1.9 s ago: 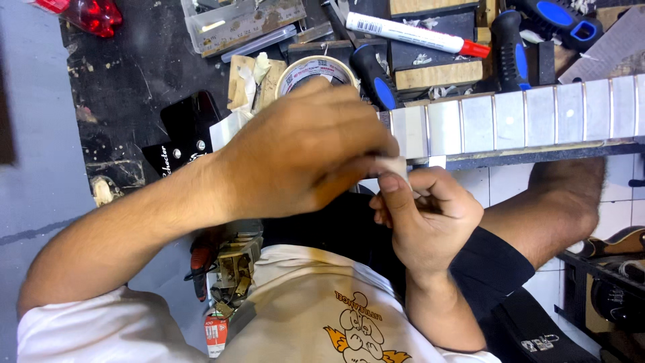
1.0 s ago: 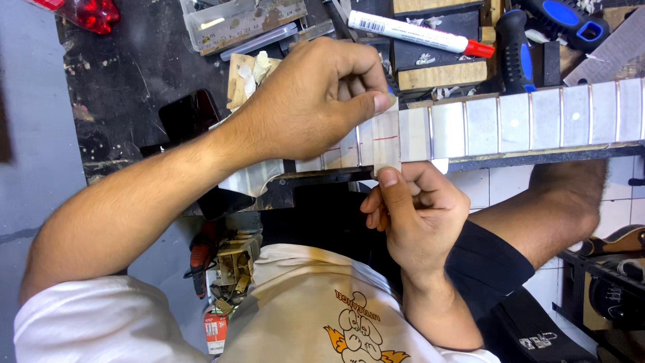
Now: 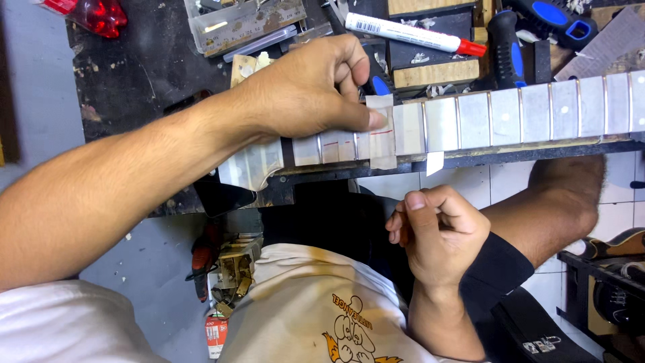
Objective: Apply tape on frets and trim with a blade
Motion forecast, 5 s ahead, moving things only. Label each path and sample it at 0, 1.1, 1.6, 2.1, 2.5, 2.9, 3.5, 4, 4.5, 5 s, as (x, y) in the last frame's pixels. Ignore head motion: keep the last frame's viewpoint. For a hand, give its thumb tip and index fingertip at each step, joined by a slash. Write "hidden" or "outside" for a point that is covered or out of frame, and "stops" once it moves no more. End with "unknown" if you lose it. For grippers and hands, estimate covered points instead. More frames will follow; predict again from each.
snap-off cutter blade: (434, 163) (434, 163) (434, 164) (431, 179) (379, 130) (373, 125) (365, 139) (386, 209) (414, 212) (427, 213)
left hand: (386, 126)/(366, 89) (387, 113)/(374, 111) (382, 111)/(371, 113) (382, 97)/(367, 114) (368, 90)/(358, 114) (371, 109)/(361, 119) (369, 120)/(362, 119) (369, 153)/(370, 113) (389, 136)/(390, 152) outside/(368, 0)
right hand: (415, 191)/(408, 217) (421, 186)/(413, 210) (433, 159)/(455, 172) (435, 205)/(464, 188) (388, 179)/(387, 153) (378, 174)/(379, 144) (376, 196)/(379, 159) (391, 259)/(394, 222) (412, 252)/(415, 225) (438, 250)/(433, 226)

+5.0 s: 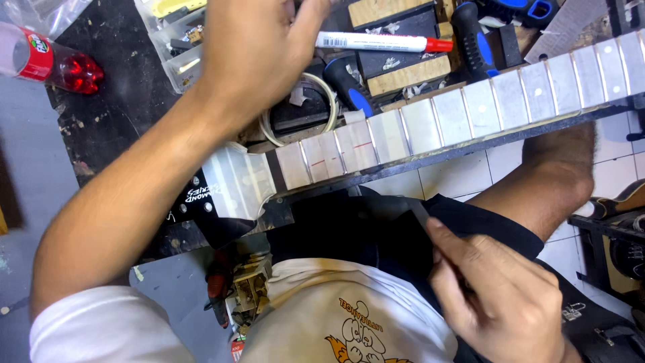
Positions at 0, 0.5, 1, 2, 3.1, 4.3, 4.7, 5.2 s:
snap-off cutter blade: (420, 214) (436, 171) (424, 165) (415, 162) stops
left hand: outside/(328, 20) (369, 110)/(362, 122) (347, 81)/(356, 66) (324, 75)/(302, 81) (300, 177)/(302, 179) (305, 205)/(302, 198) (315, 223)/(319, 217) (317, 174)/(319, 189)
right hand: (439, 245)/(430, 223) (442, 186)/(444, 165) (427, 188)/(446, 147) (347, 244)/(335, 171) (337, 183)/(330, 179) (330, 207)/(333, 190) (335, 222)/(339, 198) (365, 220)/(369, 220)

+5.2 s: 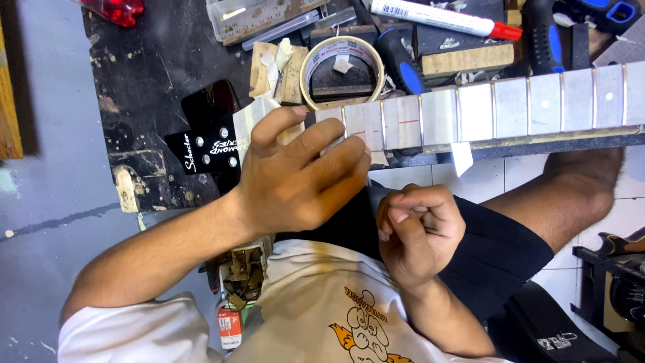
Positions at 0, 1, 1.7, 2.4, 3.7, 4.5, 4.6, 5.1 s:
narrow masking tape strip with red mark: (374, 131) hidden (464, 174) (371, 178) (376, 135) (379, 130) stops
narrow masking tape strip with red mark: (356, 132) (405, 144) (314, 101) hidden (323, 144) stops
left hand: (362, 147)/(359, 163) (408, 143)/(383, 137) (318, 101)/(295, 127) (380, 161)/(372, 147) (383, 149)/(373, 106) (396, 93)/(380, 106) (394, 92)/(376, 107) (380, 116)/(383, 108)
right hand: (397, 206)/(400, 208) (435, 186)/(462, 161) (476, 200)/(500, 203) (393, 203)/(385, 183) (379, 162)/(406, 162) (386, 159)/(411, 161) (384, 160)/(409, 165) (418, 187)/(437, 195)

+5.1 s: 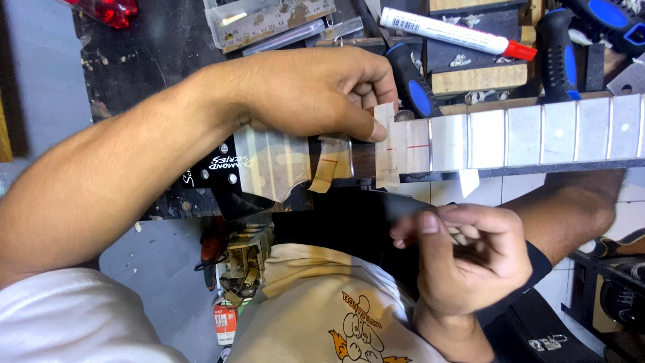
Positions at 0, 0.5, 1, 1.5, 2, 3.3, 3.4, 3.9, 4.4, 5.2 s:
snap-off cutter blade: (469, 182) (469, 182) (469, 182) (465, 177) (479, 215) (466, 173) stops
narrow masking tape strip with red mark: (386, 148) (387, 146) (386, 148) (386, 148) (383, 148) (324, 239) (347, 264) (354, 259) (283, 255) (275, 225)
narrow masking tape strip with red mark: (326, 162) (326, 162) (326, 162) (326, 162) (326, 162) (297, 220) (334, 256) (360, 252) (294, 245) (287, 208)
left hand: (387, 136)/(390, 126) (383, 181)/(392, 120) (384, 123)/(389, 123) (388, 112)/(392, 123) (402, 121)/(367, 125) (321, 205)/(333, 185) (350, 263)/(346, 242) (348, 278)/(351, 255) (279, 265)/(280, 237) (281, 220)/(280, 202)
right hand: (425, 210)/(444, 220) (456, 212)/(478, 224) (499, 206)/(514, 215) (466, 177)/(498, 174) (484, 239)/(511, 235) (466, 244)/(490, 231) (393, 274)/(409, 261) (362, 270)/(360, 258) (353, 195)/(352, 174) (362, 192)/(359, 171)

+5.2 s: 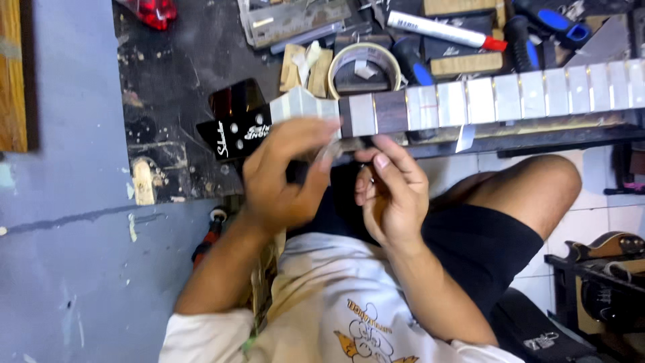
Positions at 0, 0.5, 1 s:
narrow masking tape strip with red mark: (329, 151) (336, 100) (333, 103)
narrow masking tape strip with red mark: (329, 151) (332, 99) (326, 100)
left hand: (335, 145)/(333, 132) (340, 116)/(338, 89) (340, 116)/(334, 93)
right hand: (381, 155)/(377, 138) (373, 157)/(365, 145) (364, 141)/(362, 137)

